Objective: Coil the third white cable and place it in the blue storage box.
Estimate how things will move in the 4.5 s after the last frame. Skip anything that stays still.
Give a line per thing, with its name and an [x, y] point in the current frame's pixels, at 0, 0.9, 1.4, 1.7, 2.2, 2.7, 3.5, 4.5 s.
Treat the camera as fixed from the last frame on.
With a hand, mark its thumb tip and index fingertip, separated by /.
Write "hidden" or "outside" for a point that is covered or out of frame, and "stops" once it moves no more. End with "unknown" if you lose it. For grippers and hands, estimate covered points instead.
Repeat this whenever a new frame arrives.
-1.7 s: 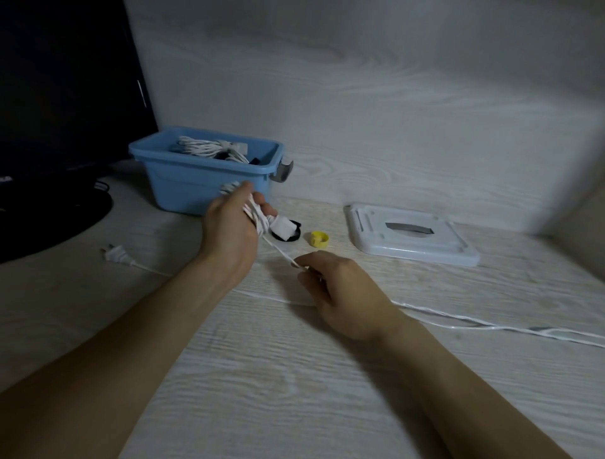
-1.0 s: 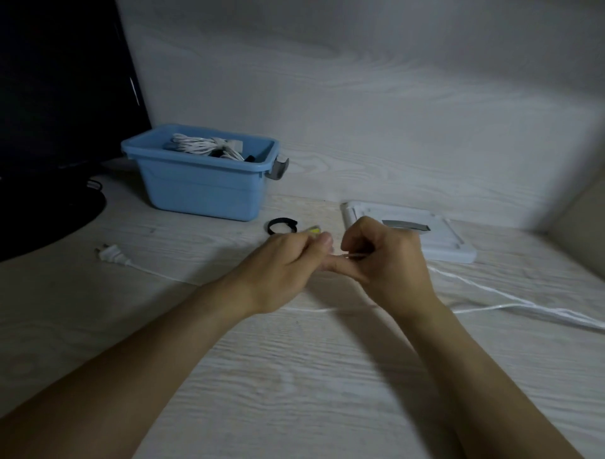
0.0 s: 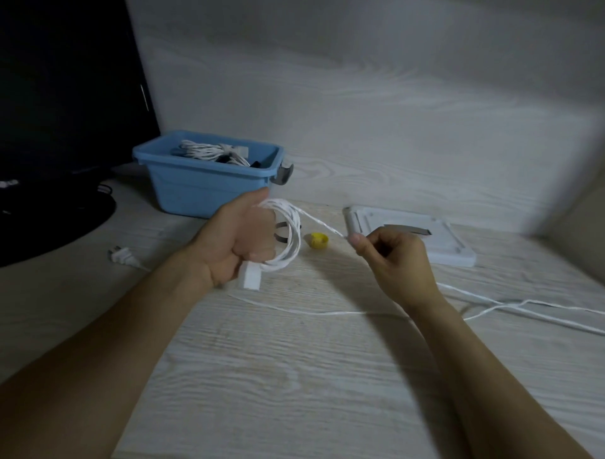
white extension cable: [288, 235] [275, 224] [305, 232] [306, 260] [268, 213] [256, 218] [266, 203] [288, 219]
left hand: [271, 189]/[252, 216] [284, 203]/[288, 208] [323, 249]/[310, 249] [335, 253]/[307, 278] [241, 174]/[239, 205] [244, 181]/[257, 191] [289, 199]/[290, 225] [251, 169]/[253, 209]
right hand: [353, 234]/[364, 257] [292, 277]/[307, 294] [311, 271]/[334, 286] [329, 264]/[351, 262] [358, 233]/[363, 254] [308, 274]/[294, 267] [292, 269]/[291, 282] [332, 236]/[325, 245]

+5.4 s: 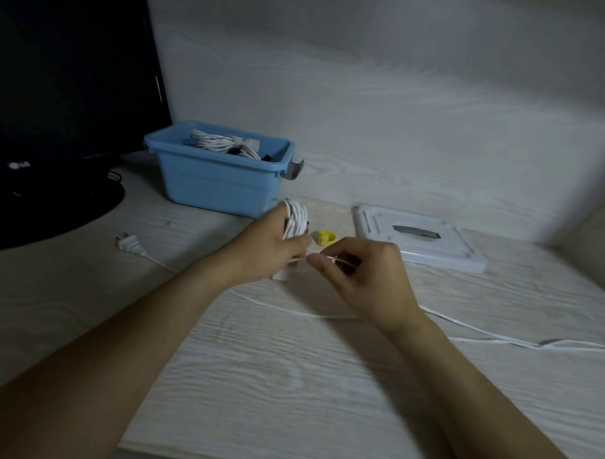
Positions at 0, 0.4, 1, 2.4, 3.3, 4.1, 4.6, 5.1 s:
white extension cable: [295, 219] [308, 267] [294, 203] [307, 213] [296, 203] [318, 270] [310, 290] [324, 264]
left hand: [311, 235]/[304, 235] [332, 225]/[305, 274] [257, 158]/[249, 201] [277, 176]/[273, 208] [315, 214]/[303, 209] [304, 198]/[312, 269] [344, 280]/[353, 274] [335, 262]/[333, 261]
right hand: [311, 253]/[318, 260] [318, 251]/[329, 254] [355, 224]/[345, 226] [355, 221]/[351, 233] [316, 250]/[325, 247] [297, 260]/[306, 247] [330, 235]/[332, 252] [353, 219]/[345, 244]

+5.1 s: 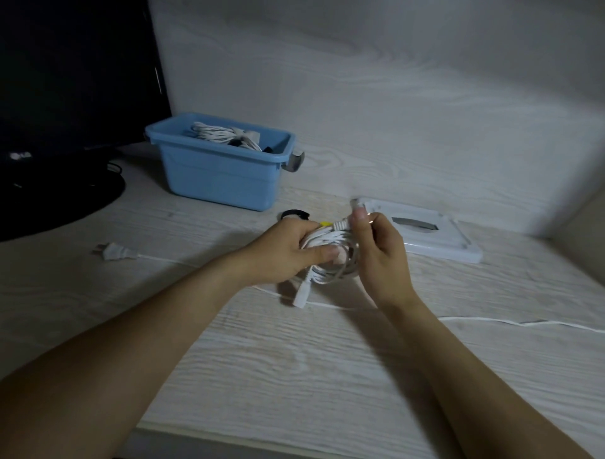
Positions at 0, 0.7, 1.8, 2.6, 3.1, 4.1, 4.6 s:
white extension cable: [328, 254] [325, 264] [293, 205] [314, 216] [307, 209] [306, 212] [325, 226]
yellow cable tie: [326, 224] hidden hidden hidden [328, 224] [334, 236] [359, 244]
left hand: [338, 252]/[337, 250] [336, 238]/[343, 258] [277, 180]/[286, 215] [334, 220]/[321, 242] [315, 217]/[315, 231] [320, 208]/[311, 237] [337, 239]/[340, 234]
right hand: [356, 209]/[348, 234] [344, 214]/[332, 243] [326, 214]/[328, 222] [340, 215]/[323, 244] [339, 213]/[322, 240] [332, 236]/[335, 244] [337, 229]/[342, 244]

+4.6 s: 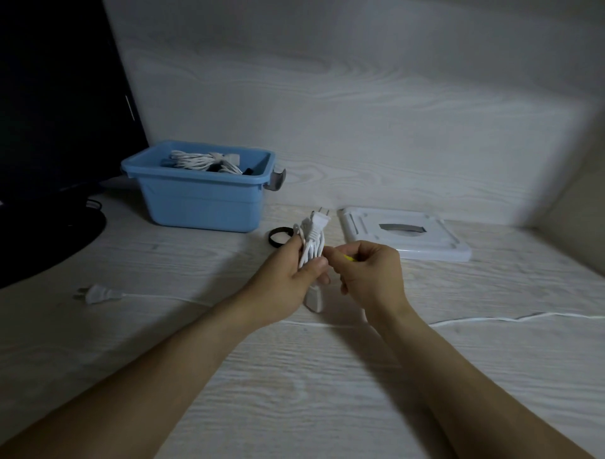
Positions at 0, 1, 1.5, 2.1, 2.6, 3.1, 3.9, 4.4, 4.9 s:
white extension cable: [312, 244] [306, 244] [301, 255] [302, 252] [310, 259] [309, 261] [296, 237] [296, 231] [303, 238]
yellow cable tie: [347, 258] [318, 256] [326, 265] [321, 261] hidden hidden [307, 250] [312, 249] [316, 254]
left hand: [324, 257]/[328, 250] [314, 234]/[316, 255] [317, 234]/[325, 247] [315, 238]/[312, 264] [314, 258]/[310, 285] [317, 252]/[314, 281] [304, 245]/[302, 264] [311, 243]/[313, 240] [300, 263]/[316, 276]
right hand: [325, 246]/[331, 260] [319, 259]/[316, 266] [310, 267]/[311, 269] [307, 245]/[309, 258] [324, 251]/[320, 269] [323, 236]/[318, 272] [318, 257]/[313, 271] [320, 260]/[315, 279] [321, 255]/[315, 276]

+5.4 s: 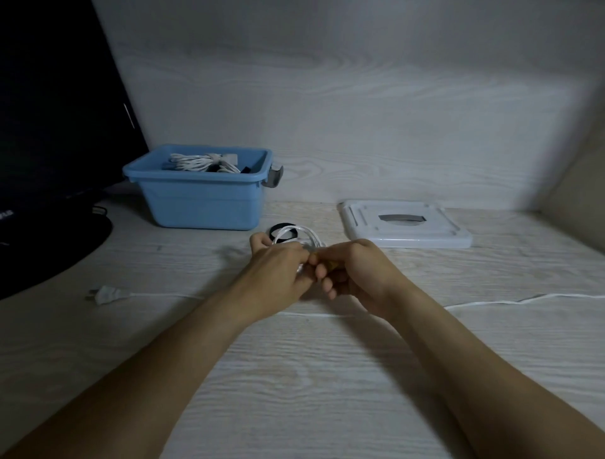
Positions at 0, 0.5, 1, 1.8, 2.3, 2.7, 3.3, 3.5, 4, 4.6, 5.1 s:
white extension cable: [299, 240] [288, 227] [316, 231] [311, 223] [314, 221] [310, 230] [313, 218] [319, 215] [308, 253] [290, 233] [223, 80]
yellow cable tie: [329, 264] [281, 229] [308, 239] [307, 252] [320, 244] [311, 243] [308, 225] [312, 223] [310, 228] [269, 221] [225, 101]
left hand: [314, 263]/[313, 278] [273, 211]/[273, 248] [313, 249]/[312, 248] [305, 234]/[290, 226] [323, 246]/[329, 250] [320, 246]/[321, 255] [309, 226]/[315, 237] [314, 224]/[318, 232] [306, 219]/[317, 241] [268, 205]/[281, 221] [237, 105]/[234, 117]
right hand: [318, 257]/[310, 266] [304, 248]/[294, 258] [320, 229]/[308, 246] [316, 230]/[303, 246] [328, 225]/[315, 243] [321, 254]/[322, 255] [322, 231]/[315, 249] [326, 228]/[318, 245] [308, 235]/[306, 244] [327, 245]/[324, 228] [328, 254]/[323, 241]

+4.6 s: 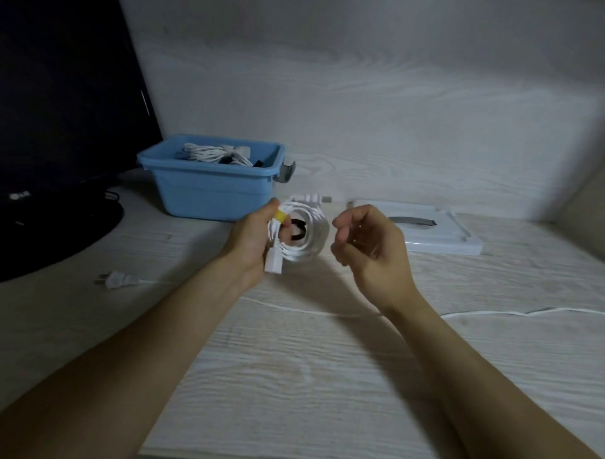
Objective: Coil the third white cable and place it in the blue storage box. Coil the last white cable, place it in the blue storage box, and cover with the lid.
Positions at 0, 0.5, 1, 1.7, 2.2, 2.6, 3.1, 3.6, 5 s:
white extension cable: [301, 230] [242, 72] [272, 157] [244, 161] stops
yellow cable tie: [280, 217] [242, 93] [250, 127] [258, 165] stops
white cable with plug: [329, 314] [329, 314] [329, 314] [329, 314] [320, 247] [323, 232] [283, 255] [265, 289] [298, 223]
left hand: [280, 201]/[292, 217] [255, 98]/[250, 110] [271, 155]/[261, 158] [241, 122]/[245, 121] [302, 250]/[298, 258] [269, 219]/[266, 243] [260, 201]/[261, 178] [275, 223]/[289, 229] [250, 205]/[245, 221]
right hand: [337, 245]/[335, 227] [337, 253]/[333, 240] [333, 253]/[330, 241] [310, 274]/[311, 267] [341, 251]/[338, 254] [352, 231]/[360, 247] [310, 275]/[287, 263] [285, 293]/[289, 305] [321, 234]/[331, 252]

